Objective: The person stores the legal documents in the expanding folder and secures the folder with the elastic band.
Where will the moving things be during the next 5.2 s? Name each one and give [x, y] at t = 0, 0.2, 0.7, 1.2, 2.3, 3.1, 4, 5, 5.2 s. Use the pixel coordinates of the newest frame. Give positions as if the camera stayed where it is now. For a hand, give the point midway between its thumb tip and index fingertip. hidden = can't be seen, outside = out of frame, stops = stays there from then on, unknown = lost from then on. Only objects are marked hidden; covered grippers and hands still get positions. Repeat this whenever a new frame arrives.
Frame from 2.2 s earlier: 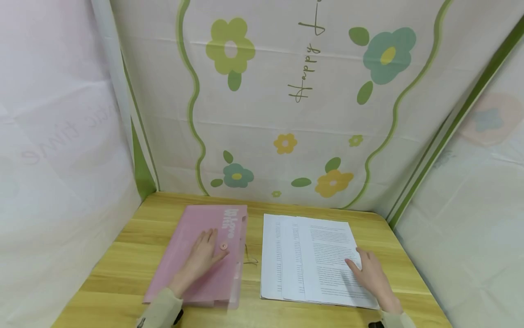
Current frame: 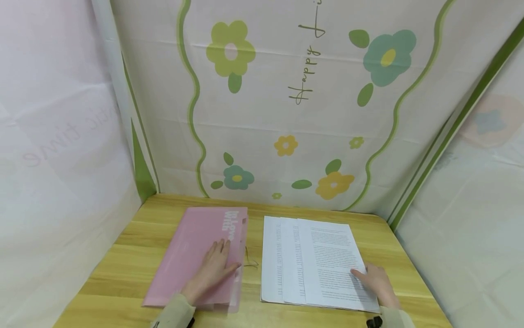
white printed document: [334, 263] [334, 263] [334, 263] [335, 262] [335, 263] [337, 260] [338, 258] [326, 254] [323, 254]
left hand: [233, 255] [233, 256] [234, 257] [234, 258] [233, 256] [232, 250] [229, 241] [220, 238] [220, 237]

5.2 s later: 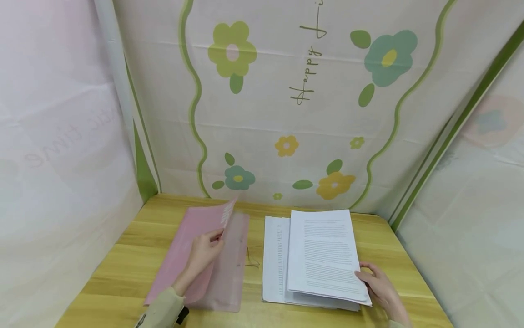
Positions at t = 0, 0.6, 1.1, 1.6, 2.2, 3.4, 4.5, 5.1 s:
white printed document: [324, 254] [318, 249] [311, 246] [303, 244] [293, 239] [274, 240] [258, 245] [252, 245]
right hand: [356, 274] [349, 269] [342, 264] [335, 261] [325, 256] [306, 253] [289, 254] [282, 252]

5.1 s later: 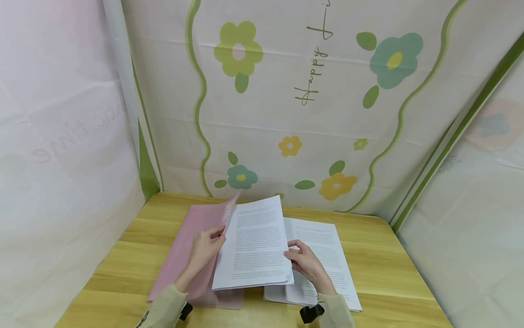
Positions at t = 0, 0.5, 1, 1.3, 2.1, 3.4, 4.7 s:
white printed document: [255, 244] [251, 245] [249, 246] [248, 242] [239, 243] [236, 242] [233, 240]
right hand: [284, 252] [281, 251] [279, 250] [279, 250] [266, 246] [262, 249] [249, 247]

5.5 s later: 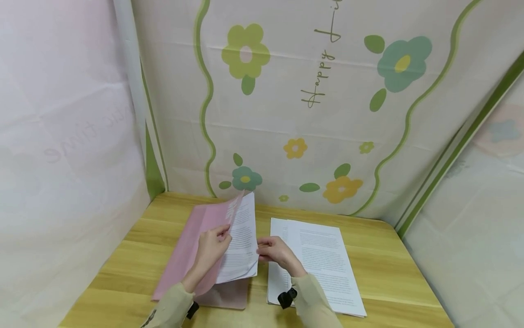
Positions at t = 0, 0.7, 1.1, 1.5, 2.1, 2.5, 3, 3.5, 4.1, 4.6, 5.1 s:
right hand: [254, 252] [246, 248] [245, 248] [239, 249] [239, 247] [239, 249] [231, 248] [238, 246] [261, 247] [282, 249] [300, 253]

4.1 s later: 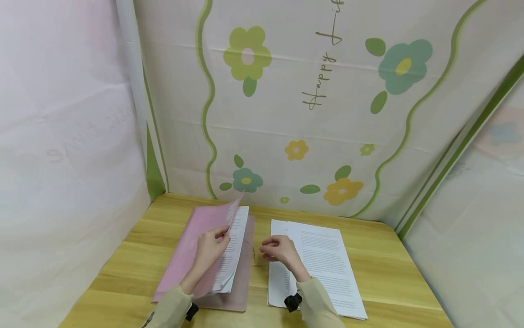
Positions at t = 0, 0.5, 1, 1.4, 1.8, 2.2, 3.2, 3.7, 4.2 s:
right hand: [261, 248] [283, 251] [300, 254] [311, 258] [324, 262] [336, 264] [346, 272] [345, 276] [345, 278]

